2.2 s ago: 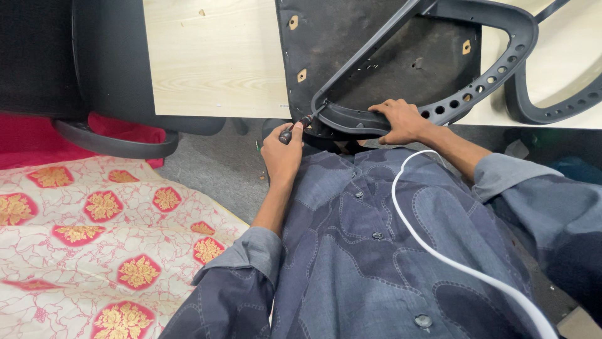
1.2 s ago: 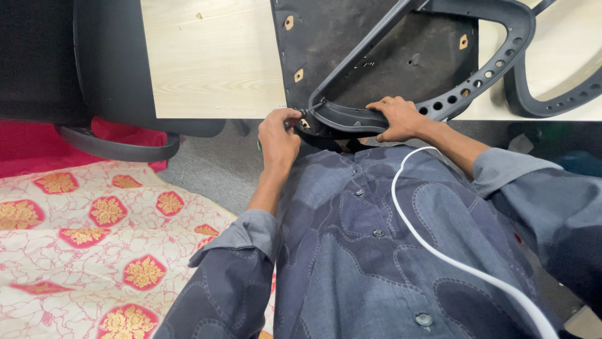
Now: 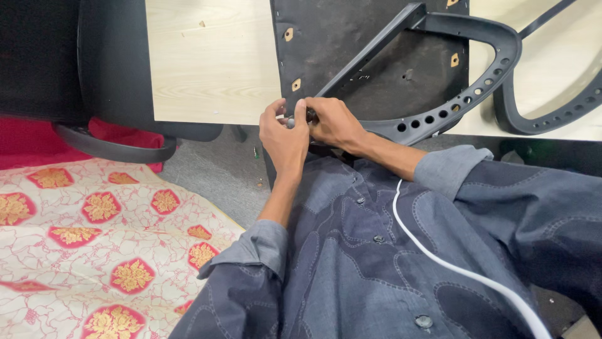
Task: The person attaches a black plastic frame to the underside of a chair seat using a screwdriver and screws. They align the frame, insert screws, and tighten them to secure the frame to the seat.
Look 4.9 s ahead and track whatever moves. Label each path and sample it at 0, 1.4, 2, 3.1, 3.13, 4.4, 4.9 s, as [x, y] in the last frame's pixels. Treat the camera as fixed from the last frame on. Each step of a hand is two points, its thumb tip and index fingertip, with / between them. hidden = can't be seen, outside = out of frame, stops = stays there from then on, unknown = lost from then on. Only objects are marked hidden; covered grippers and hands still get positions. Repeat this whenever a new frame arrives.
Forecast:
black plastic armrest frame: [429, 119] [438, 113] stops
left hand: [304, 107]/[285, 102] [301, 115]/[290, 117] [297, 118]/[290, 120] [302, 118]/[292, 119] [303, 118]/[293, 118] [307, 121]/[298, 110] [304, 121]/[294, 119]

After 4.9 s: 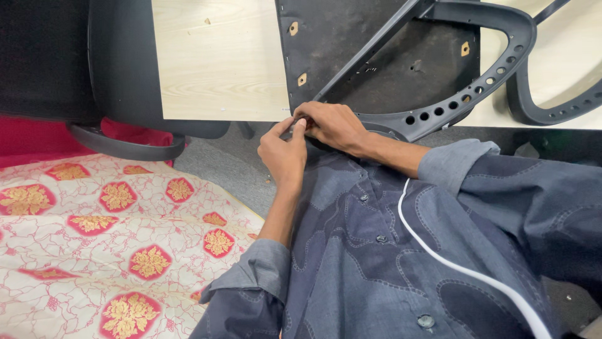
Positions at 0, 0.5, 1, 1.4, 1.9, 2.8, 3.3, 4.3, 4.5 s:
red-handled screwdriver: [300, 125] [298, 126] [299, 128] [298, 128] [310, 123] [304, 119] [301, 116] [308, 113] [312, 114]
left hand: [301, 122]/[291, 119] [299, 126]/[290, 122] [289, 123]/[289, 127] [299, 130]/[292, 121] [300, 116]/[309, 129] [317, 114]/[303, 108] [310, 112]/[298, 107] [313, 114]/[307, 108] [306, 103]/[305, 116]
right hand: [304, 130]/[299, 114] [302, 130]/[300, 115] [377, 121]/[376, 109] [383, 126]/[378, 114] stops

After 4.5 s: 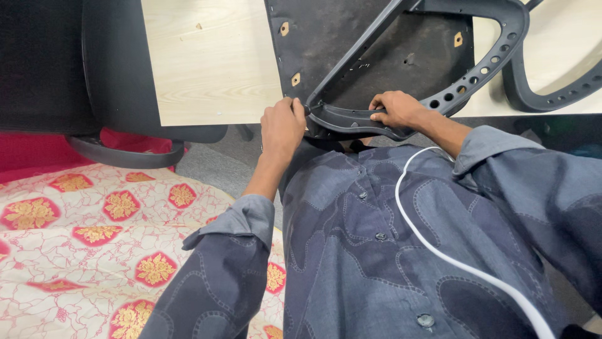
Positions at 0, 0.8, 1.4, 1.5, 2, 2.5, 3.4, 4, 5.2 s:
black plastic armrest frame: [435, 102] [435, 102] [434, 103] [433, 103] [431, 101] [416, 104] [410, 100] [377, 65] [373, 56]
red-handled screwdriver: [303, 110] [301, 112] [304, 105] [303, 103] [339, 113] [343, 110] [356, 129] [366, 134] [367, 144]
left hand: [296, 99]/[296, 112] [300, 123]/[297, 105] [304, 95]/[299, 109] [302, 92]/[299, 105] [328, 99]/[323, 110] [331, 94]/[319, 82] [341, 106]/[335, 103] [331, 108]/[324, 117] [337, 116]/[321, 118]
right hand: [373, 118]/[373, 108] [373, 118]/[374, 108] [371, 119]/[373, 109] [371, 117]/[372, 106] [341, 90]/[338, 115] [342, 103]/[353, 125] [352, 130]/[360, 127] [362, 136]/[371, 136] [364, 129]/[366, 151]

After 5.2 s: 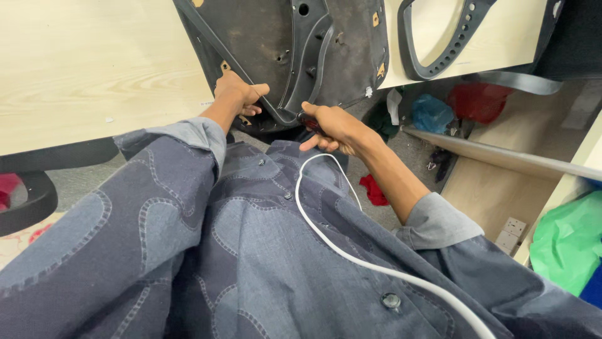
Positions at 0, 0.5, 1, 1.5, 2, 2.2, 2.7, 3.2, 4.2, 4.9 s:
red-handled screwdriver: [309, 121] [305, 120] [308, 119] [310, 123] [314, 120] [305, 116] [313, 114] [307, 112] [321, 115] [318, 124]
right hand: [306, 103]/[307, 129] [301, 124]/[306, 122] [304, 112]/[317, 123] [307, 123]/[309, 135] [308, 123]/[317, 110] [308, 127]/[307, 116] [313, 106]/[302, 120] [315, 125]/[313, 112] [315, 125]/[318, 103] [315, 112]/[314, 125]

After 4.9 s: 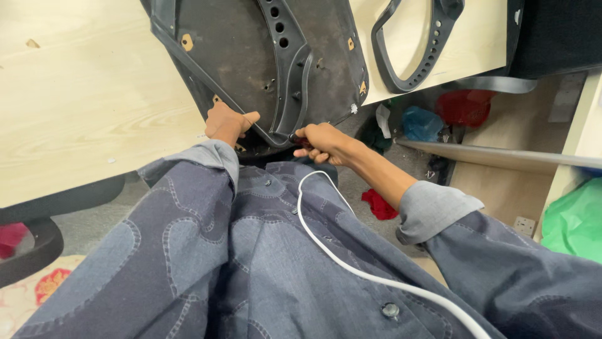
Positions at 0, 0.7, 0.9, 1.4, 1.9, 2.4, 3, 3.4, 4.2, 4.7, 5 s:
black plastic armrest frame: [283, 42] [295, 45] [297, 44] [293, 45] stops
red-handled screwdriver: [303, 142] [315, 133] [317, 132] [313, 138] [306, 138] [310, 139] [303, 138] [306, 131] [303, 136] stops
left hand: [257, 117]/[235, 121] [259, 118]/[248, 133] [262, 96]/[253, 96] [262, 126]/[250, 92] stops
right hand: [298, 131]/[299, 144] [315, 140]/[315, 131] [317, 131]/[320, 136] [313, 150]/[310, 129] [307, 136]/[310, 139] [308, 146]/[309, 131] [302, 137]/[304, 139] [302, 137]/[307, 126] [302, 127]/[302, 140] [302, 149]/[305, 141] [297, 132]/[306, 146]

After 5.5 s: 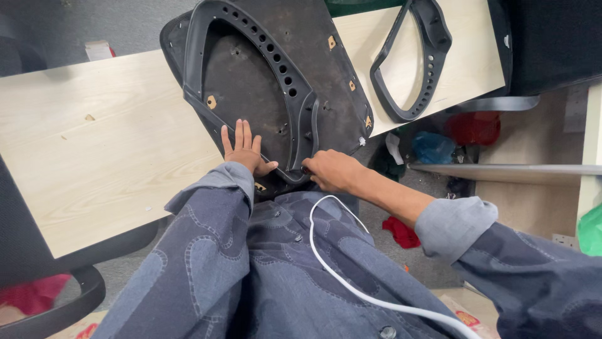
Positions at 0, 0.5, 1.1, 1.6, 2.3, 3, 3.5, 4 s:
red-handled screwdriver: [308, 169] [312, 165] [314, 164] [311, 166] [318, 168] [322, 165] hidden hidden
left hand: [277, 164]/[257, 136] [277, 163]/[257, 135] [278, 163]/[258, 135] [278, 164]/[258, 135] [278, 164]/[259, 136] [278, 162]/[258, 134] [330, 184]/[337, 134] [335, 181]/[351, 151]
right hand: [314, 179]/[309, 167] [309, 160]/[315, 168] [310, 172]/[312, 164] [319, 179]/[315, 164] [315, 167]/[318, 166] [320, 161]/[324, 171] [311, 162]/[307, 161] [313, 170]/[301, 153]

